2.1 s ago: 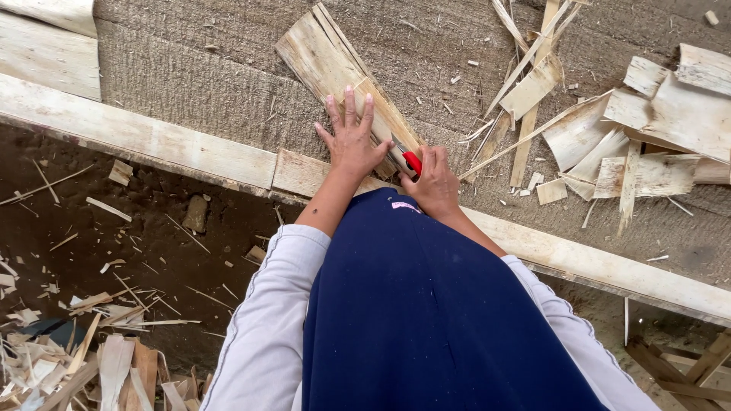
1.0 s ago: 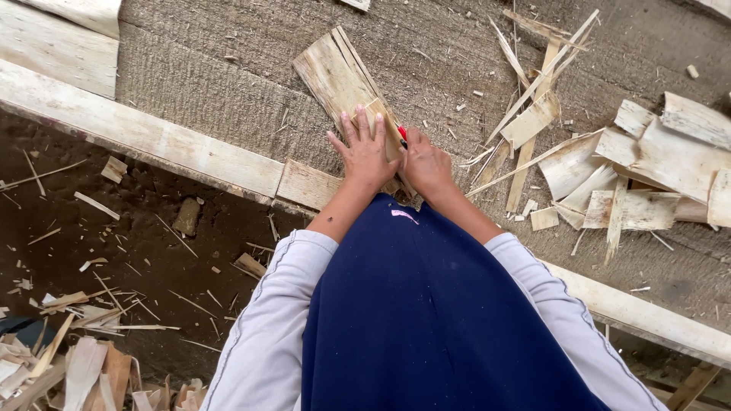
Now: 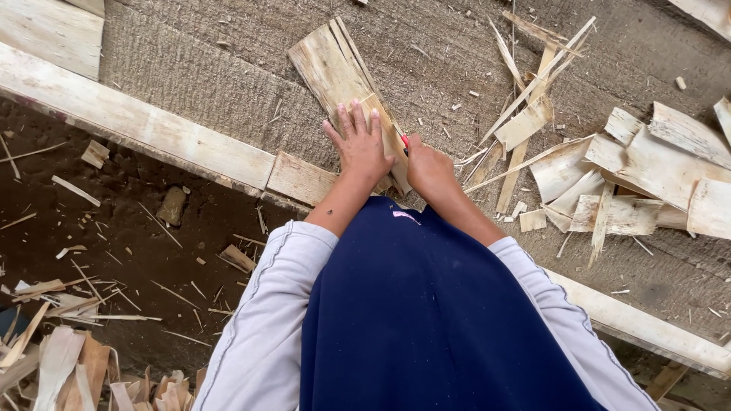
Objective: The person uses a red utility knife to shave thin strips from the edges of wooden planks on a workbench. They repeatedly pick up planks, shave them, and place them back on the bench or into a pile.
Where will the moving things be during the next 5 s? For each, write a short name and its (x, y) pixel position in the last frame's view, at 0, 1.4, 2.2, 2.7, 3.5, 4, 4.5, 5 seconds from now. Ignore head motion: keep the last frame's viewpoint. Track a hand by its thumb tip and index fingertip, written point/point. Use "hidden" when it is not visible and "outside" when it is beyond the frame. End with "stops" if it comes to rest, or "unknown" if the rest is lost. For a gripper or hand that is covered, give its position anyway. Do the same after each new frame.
red utility knife: (404, 140) (430, 181) (438, 166) (389, 137) (397, 99) (335, 82) (279, 60) (278, 56)
stained veneer plank with split edge: (340, 85) (341, 96) (354, 113) (349, 102) (293, 70) (245, 29) (182, 25) (186, 25)
small wooden guide block: (385, 137) (390, 146) (423, 139) (451, 134) stops
left hand: (393, 160)/(375, 115) (394, 163)/(373, 118) (368, 122)/(363, 103) (318, 125)/(319, 108) (276, 82)/(276, 78) (234, 45)/(232, 49) (192, 49)/(157, 16) (199, 55)/(165, 20)
right hand: (413, 159)/(413, 154) (440, 198)/(437, 193) (426, 179)/(444, 162) (370, 163)/(397, 143) (375, 96)/(384, 94) (312, 83)/(331, 76) (258, 63)/(275, 53) (259, 61)/(274, 50)

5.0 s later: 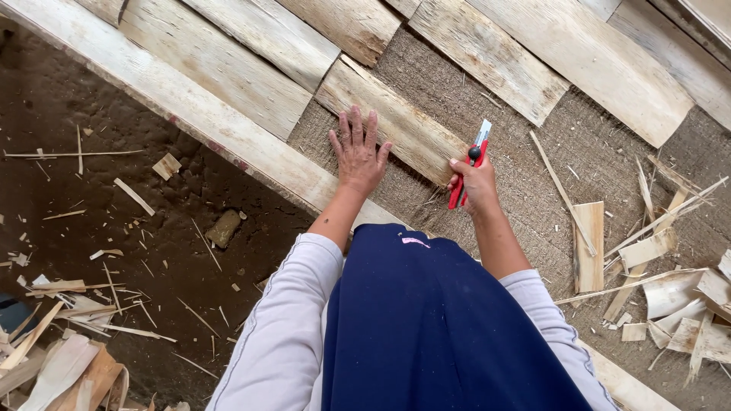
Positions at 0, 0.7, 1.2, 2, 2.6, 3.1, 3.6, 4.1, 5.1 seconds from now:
red utility knife: (472, 162) (471, 160) (471, 157) (478, 153) (478, 150) (479, 147) (476, 151) (566, 206) (622, 264)
left hand: (391, 143)/(375, 112) (391, 142)/(375, 112) (391, 141)/(374, 111) (392, 139)/(375, 108) (392, 137)/(371, 107) (392, 136)/(373, 106) (394, 136)/(373, 107) (487, 189)/(504, 177) (581, 247)/(575, 227)
right hand: (453, 163)/(467, 155) (453, 158)/(466, 152) (453, 156)/(465, 151) (460, 152)/(475, 149) (459, 150)/(474, 148) (458, 150)/(475, 147) (460, 152)/(476, 149) (559, 219)/(571, 210) (614, 275)/(627, 276)

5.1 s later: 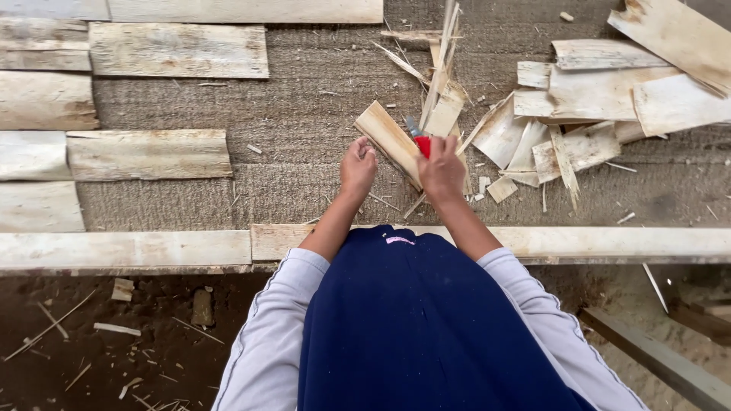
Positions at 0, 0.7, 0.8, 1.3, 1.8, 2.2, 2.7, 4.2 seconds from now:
red utility knife: (421, 144) (505, 135) (525, 136) (616, 117) (627, 118) (660, 125) (625, 126) (663, 123)
small wooden guide block: (391, 142) (495, 118) (502, 119) (505, 111) stops
short pale veneer plank with brown end: (600, 94) (600, 94) (600, 94) (600, 94) (603, 86) (700, 43) (531, 58) (525, 57)
long mottled whitish veneer plank: (605, 54) (605, 54) (605, 54) (605, 54) (605, 54) (605, 54) (605, 54) (639, 14)
curved white veneer plank: (683, 103) (683, 103) (683, 103) (683, 103) (683, 103) (683, 103) (683, 103) (719, 79)
left hand: (372, 154)/(365, 139) (413, 153)/(411, 138) (439, 155)/(441, 144) (552, 141)/(568, 126) (554, 118)/(568, 97) (598, 74)/(594, 83) (487, 111)/(491, 104) (578, 91)/(587, 71)
right hand: (422, 158)/(432, 151) (495, 148)/(509, 143) (514, 143)/(530, 140) (597, 111)/(616, 115) (610, 123)/(620, 119) (649, 110)/(652, 113) (611, 118)/(620, 121) (646, 111)/(654, 118)

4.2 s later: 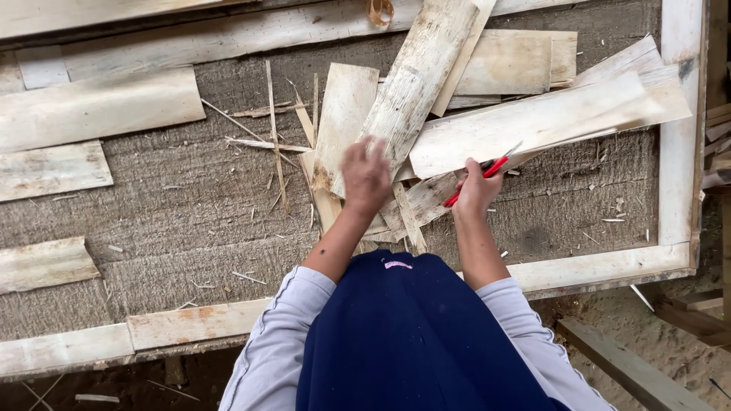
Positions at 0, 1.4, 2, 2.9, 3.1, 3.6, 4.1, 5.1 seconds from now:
red utility knife: (489, 171) (352, 209) (274, 230) (327, 221) (291, 234) (265, 255) (268, 253) (305, 245)
small wooden guide block: (323, 196) (323, 196) (323, 196) (306, 211) (268, 223) (252, 223) (256, 219) (261, 228)
long tan veneer plank: (640, 108) (290, 151) (148, 225) (181, 262) (170, 269) stops
long mottled whitish veneer plank: (413, 86) (247, 199) stops
curved white veneer plank: (525, 126) (470, 146) stops
left hand: (385, 160)/(386, 141) (304, 247)/(292, 220) (124, 250)/(125, 228) (199, 244)/(194, 233) (237, 246)/(235, 227) (259, 248)/(251, 219) (260, 247)/(254, 215) (267, 248)/(255, 215)
right hand: (470, 162)/(482, 166) (334, 215)/(336, 198) (268, 243)/(263, 234) (310, 231)/(322, 221) (276, 242)/(283, 228) (254, 271)/(270, 234) (263, 271)/(278, 230) (294, 249)/(303, 238)

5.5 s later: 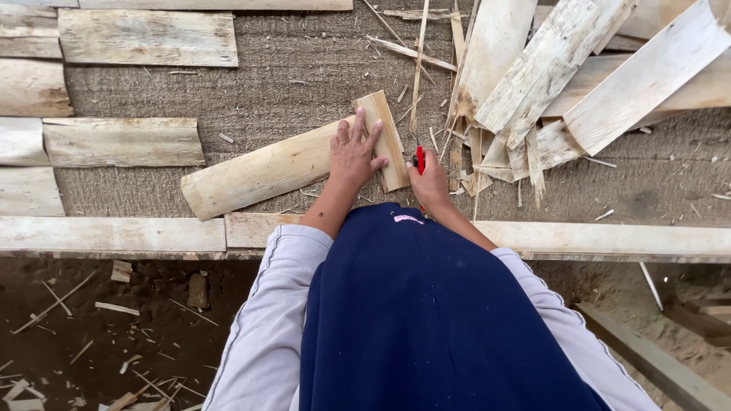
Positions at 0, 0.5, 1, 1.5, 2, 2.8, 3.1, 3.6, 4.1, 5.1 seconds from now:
red utility knife: (419, 159) (419, 142) (421, 130) (395, 123) (393, 124) (402, 156) (403, 162) (408, 144) (392, 119) (404, 164)
right hand: (406, 166)/(414, 158) (409, 146)/(418, 138) (413, 134)/(420, 127) (387, 137)/(398, 126) (391, 139)/(398, 127) (408, 178)/(407, 170) (411, 189)/(410, 179) (405, 160)/(413, 151) (392, 138)/(400, 128) (411, 187)/(411, 180)

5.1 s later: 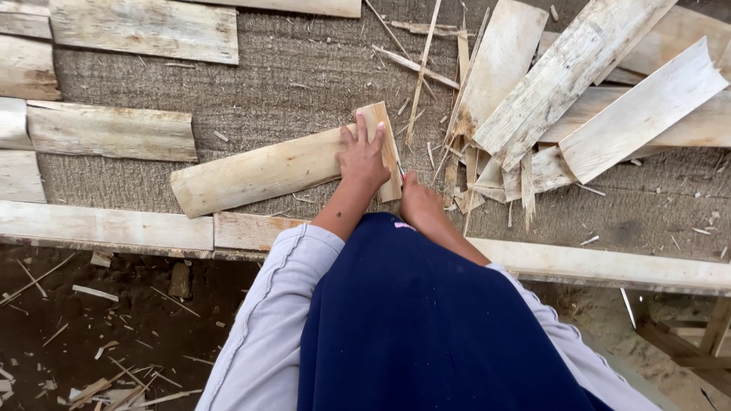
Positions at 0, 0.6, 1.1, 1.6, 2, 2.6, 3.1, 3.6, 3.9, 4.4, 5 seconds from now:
red utility knife: (402, 178) (410, 191) (414, 170) (393, 132) (397, 153) (401, 166) (404, 183) (408, 188) stops
right hand: (408, 202)/(408, 194) (411, 208)/(417, 200) (410, 182)/(419, 177) (392, 151)/(401, 141) (396, 174)/(406, 162) (406, 185)/(408, 176) (408, 206)/(408, 198) (407, 205)/(413, 197) (405, 205)/(413, 195) (400, 205)/(412, 187) (402, 209)/(414, 194)

